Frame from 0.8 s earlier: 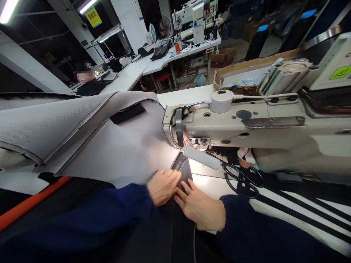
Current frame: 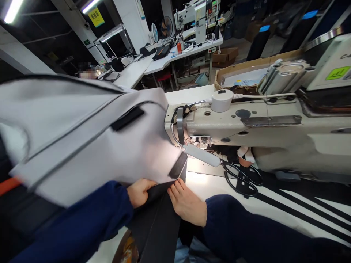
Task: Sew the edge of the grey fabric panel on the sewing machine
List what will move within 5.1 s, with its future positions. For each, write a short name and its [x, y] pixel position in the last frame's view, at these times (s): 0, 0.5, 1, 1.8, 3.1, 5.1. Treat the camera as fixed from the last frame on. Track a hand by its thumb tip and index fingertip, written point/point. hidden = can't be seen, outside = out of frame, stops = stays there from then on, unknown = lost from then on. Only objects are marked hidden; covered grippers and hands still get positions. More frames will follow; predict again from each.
grey fabric panel with black sections: [99, 142] [114, 166] [115, 162] [117, 161] [119, 162] [124, 151]

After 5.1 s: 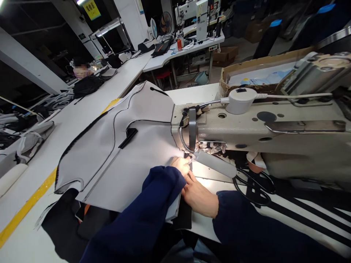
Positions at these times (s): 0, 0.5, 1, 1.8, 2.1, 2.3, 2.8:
grey fabric panel with black sections: [123, 153] [126, 149] [126, 145] [127, 147] [125, 145] [125, 145] [129, 136]
left hand: [186, 166]/[189, 165] [183, 180]/[189, 170] [189, 166]/[191, 165] [175, 196]/[190, 192] [179, 198]/[189, 198] [180, 193]/[187, 196] [179, 176]/[187, 179]
right hand: [183, 193]/[181, 188] [180, 208]/[179, 197] [182, 191]/[182, 190] [168, 224]/[172, 208] [165, 230]/[171, 209] [161, 228]/[170, 204] [169, 200]/[172, 183]

